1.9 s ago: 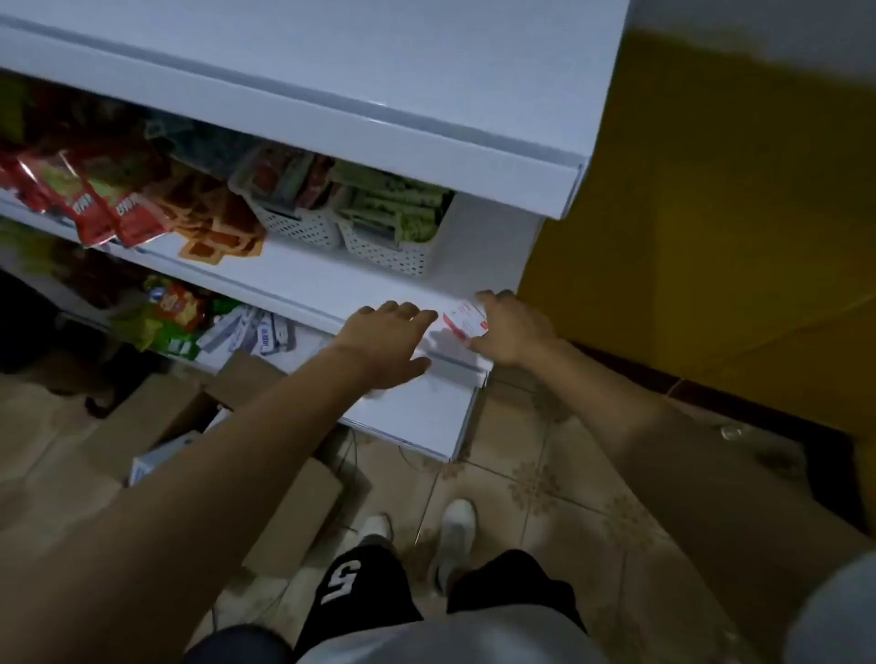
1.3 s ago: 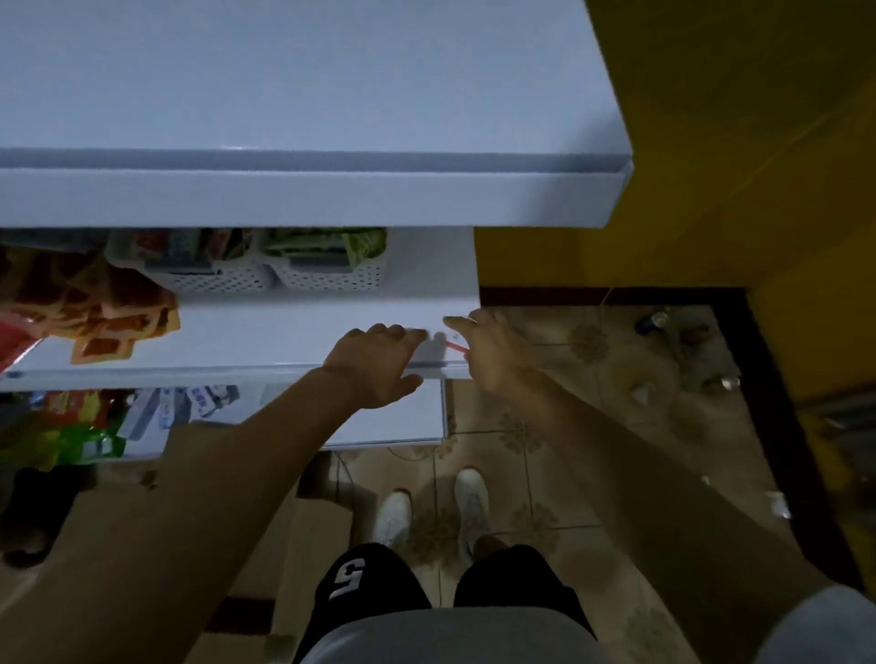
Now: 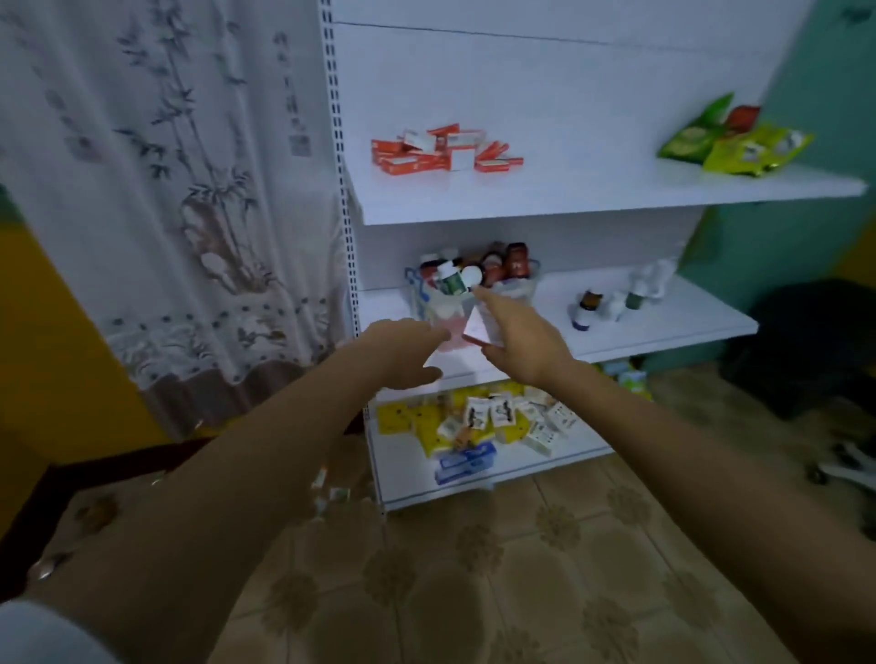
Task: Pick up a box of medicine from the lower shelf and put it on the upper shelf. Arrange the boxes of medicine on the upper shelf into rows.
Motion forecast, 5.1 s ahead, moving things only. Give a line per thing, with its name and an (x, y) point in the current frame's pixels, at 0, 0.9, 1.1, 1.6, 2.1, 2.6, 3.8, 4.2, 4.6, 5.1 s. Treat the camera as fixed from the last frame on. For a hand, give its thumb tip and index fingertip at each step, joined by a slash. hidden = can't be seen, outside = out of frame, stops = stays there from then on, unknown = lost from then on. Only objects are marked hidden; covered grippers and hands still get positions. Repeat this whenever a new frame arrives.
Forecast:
white medicine box with red sides: (480, 326) (637, 177) (642, 185) (638, 155) (635, 155) (614, 162) (612, 162) (621, 158) stops
left hand: (443, 367)/(449, 329) (605, 170)/(606, 158) (609, 177)/(610, 165) (629, 154)/(625, 143) (647, 152)/(634, 145) (637, 159)/(629, 148) (641, 151)/(627, 142) (610, 145)/(596, 131) (542, 151)/(528, 133) (511, 165)/(504, 148)
right hand: (485, 343)/(476, 284) (632, 177)/(641, 144) (634, 185)/(648, 153) (642, 156)/(650, 123) (650, 155)/(648, 132) (641, 147)/(638, 133) (629, 154)/(624, 144) (600, 155)/(591, 143) (531, 152)/(520, 140) (514, 162)/(508, 153)

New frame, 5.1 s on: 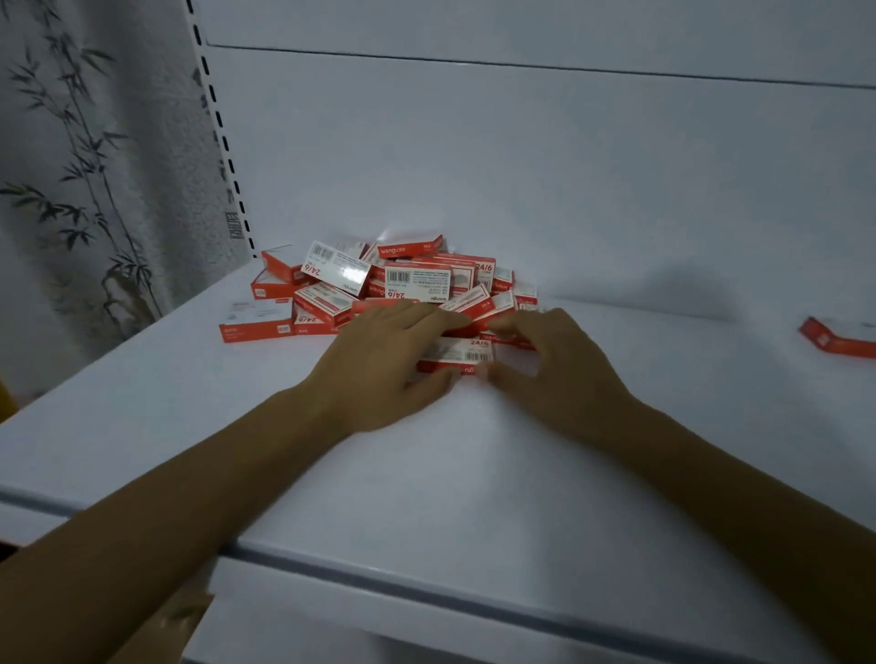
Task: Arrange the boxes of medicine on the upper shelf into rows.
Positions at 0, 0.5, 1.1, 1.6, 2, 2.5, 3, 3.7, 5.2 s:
slim red and white printed box: (456, 355) (467, 365) (478, 327) (644, 309) (787, 317) (733, 338) (696, 382) (703, 335) (732, 329)
left hand: (461, 368)/(466, 319) (459, 377)/(471, 344) (460, 347)/(458, 295) (641, 336)/(664, 262) (844, 317)/(839, 266) (783, 362)/(766, 296) (740, 389)/(707, 350) (751, 373)/(718, 334) (641, 393)/(618, 321)
right hand: (476, 359)/(485, 325) (463, 374)/(468, 347) (491, 350)/(495, 301) (678, 337)/(685, 283) outside/(831, 312) (814, 332)/(785, 347) (785, 366)/(807, 380) (755, 344)/(732, 323) (604, 362)/(602, 304)

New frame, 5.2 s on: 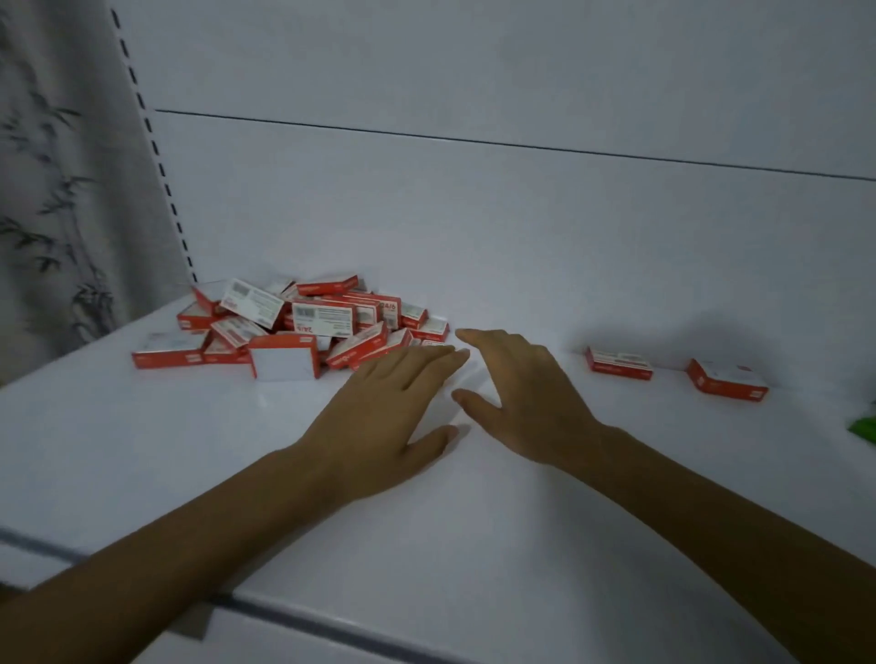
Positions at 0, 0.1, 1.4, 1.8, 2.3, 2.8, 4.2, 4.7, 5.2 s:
slim red and white printed box: (619, 363) (619, 363) (619, 363) (619, 363) (619, 363) (619, 363) (594, 358) stops
slim red and white printed box: (356, 344) (356, 344) (347, 356) (329, 365) (330, 356) (367, 365) (544, 346) (535, 346) (531, 348)
left hand: (464, 421)/(461, 355) (409, 421)/(412, 356) (315, 382)/(310, 315) (315, 397)/(322, 336) (315, 378)/(303, 299) (340, 385)/(354, 324) (528, 395)/(527, 358) (537, 394)/(529, 352) (490, 400)/(489, 370)
right hand: (451, 392)/(460, 338) (403, 395)/(414, 343) (323, 373)/(354, 339) (313, 384)/(334, 339) (316, 382)/(350, 327) (361, 395)/(387, 348) (578, 362)/(587, 337) (559, 378)/(570, 346) (497, 375)/(501, 351)

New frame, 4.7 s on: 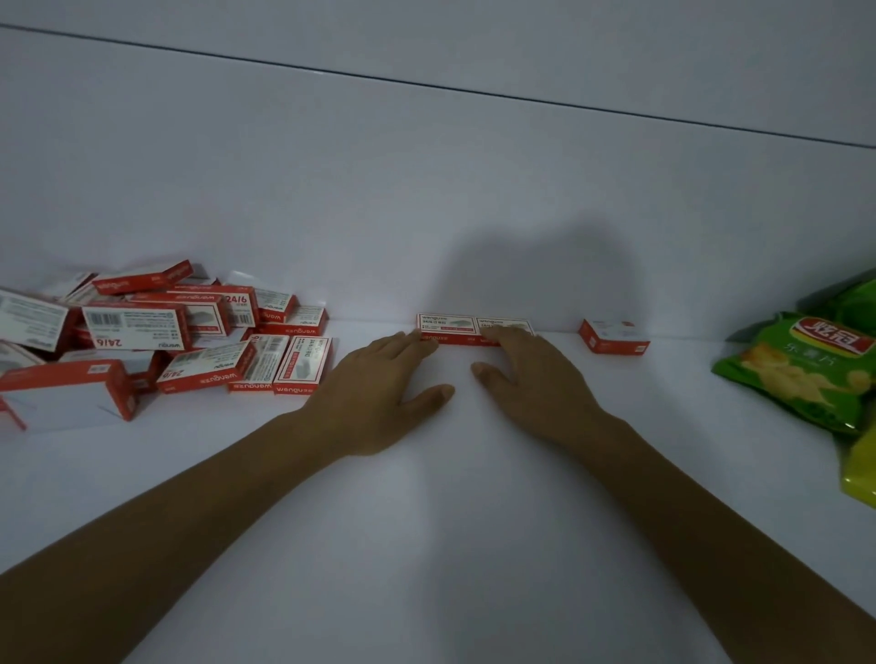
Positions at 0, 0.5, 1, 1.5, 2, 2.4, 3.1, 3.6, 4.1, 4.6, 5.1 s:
white medicine box with red sides: (615, 337) (615, 337) (615, 337) (615, 337) (615, 337) (615, 337) (615, 337) (615, 337) (615, 337) (615, 337) (590, 335)
white medicine box with red sides: (66, 396) (66, 396) (66, 396) (99, 391) (123, 425) (137, 434) (558, 438) (693, 378) (649, 363) (654, 346) (612, 336)
left hand: (453, 386)/(440, 334) (398, 413)/(395, 368) (20, 489)/(65, 434) outside (19, 502)/(14, 407) (22, 502)/(31, 408) (564, 487)/(566, 397) (710, 424)/(694, 330) (684, 400)/(656, 349) (675, 397)/(641, 340) (671, 391)/(632, 334)
right hand: (475, 360)/(484, 321) (405, 374)/(408, 341) (113, 415)/(156, 394) (30, 436)/(55, 381) (47, 481)/(74, 394) (59, 495)/(105, 415) (572, 488)/(578, 421) (733, 413)/(746, 362) (690, 377)/(676, 335) (676, 379)/(678, 336) (639, 369)/(639, 321)

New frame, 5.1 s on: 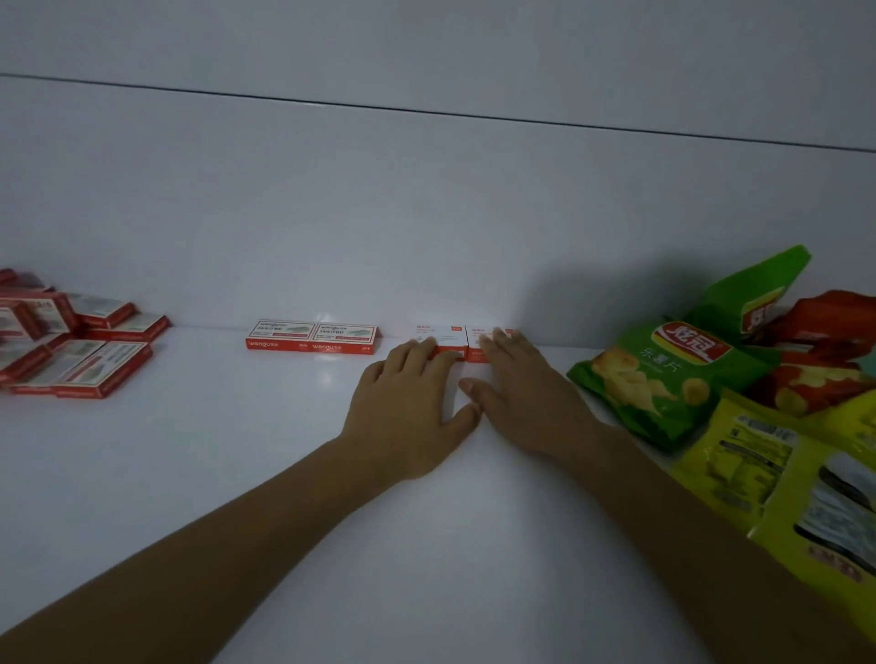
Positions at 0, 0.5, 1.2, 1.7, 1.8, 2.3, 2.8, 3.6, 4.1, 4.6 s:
white medicine box with red sides: (483, 342) (480, 342) (469, 343) (502, 341) stops
left hand: (481, 396)/(459, 337) (469, 388)/(449, 327) (465, 387)/(456, 316) (137, 423)/(168, 355) (33, 414)/(76, 345) outside outside outside outside outside
right hand: (465, 373)/(483, 324) (463, 374)/(475, 325) (461, 372)/(458, 346) (191, 392)/(211, 357) (110, 393)/(128, 350) outside outside outside outside outside

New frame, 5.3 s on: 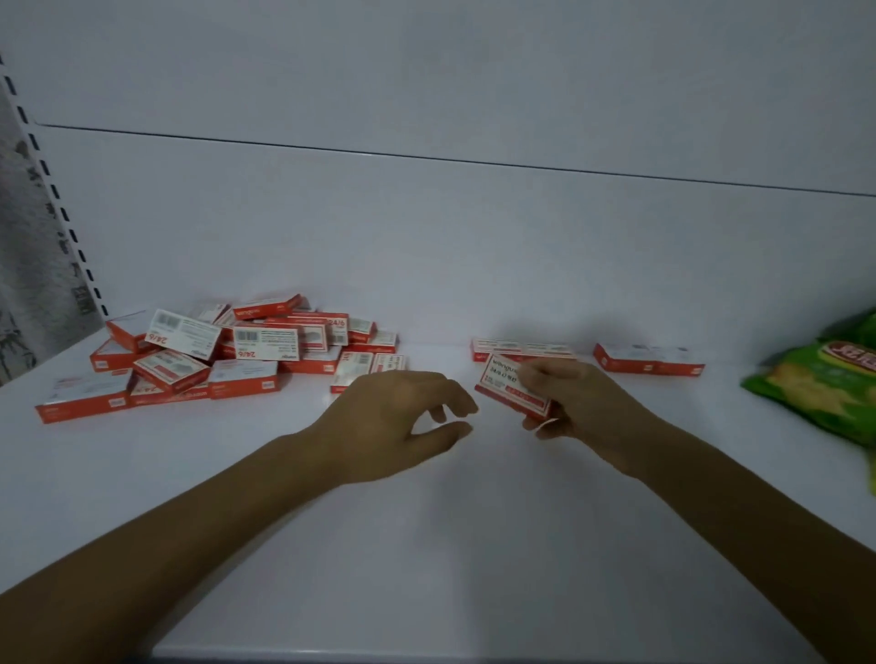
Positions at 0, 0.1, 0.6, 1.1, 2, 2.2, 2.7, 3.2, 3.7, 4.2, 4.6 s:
slim red and white printed box: (516, 385) (542, 397) (545, 401) (531, 406) (507, 364) (510, 362) (516, 367) stops
slim red and white printed box: (389, 364) (389, 364) (389, 364) (389, 364) (389, 364) (389, 364) (389, 364) (389, 364) (393, 384) (407, 396) (418, 385)
left hand: (469, 424)/(478, 403) (510, 418)/(512, 404) (559, 417)/(541, 368) (514, 389)/(493, 355) (522, 401)/(503, 363) (522, 400)/(503, 362) (508, 387)/(492, 362) (449, 369)/(437, 329) (397, 416)/(375, 362) (406, 416)/(383, 374) (401, 420)/(382, 358)
right hand: (515, 370)/(503, 372) (538, 378)/(529, 382) (546, 392)/(530, 373) (552, 423)/(530, 389) (536, 390)/(516, 367) (533, 387)/(516, 364) (523, 397)/(513, 369) (475, 392)/(467, 378) (381, 396)/(384, 356) (406, 410)/(396, 358) (412, 410)/(416, 360)

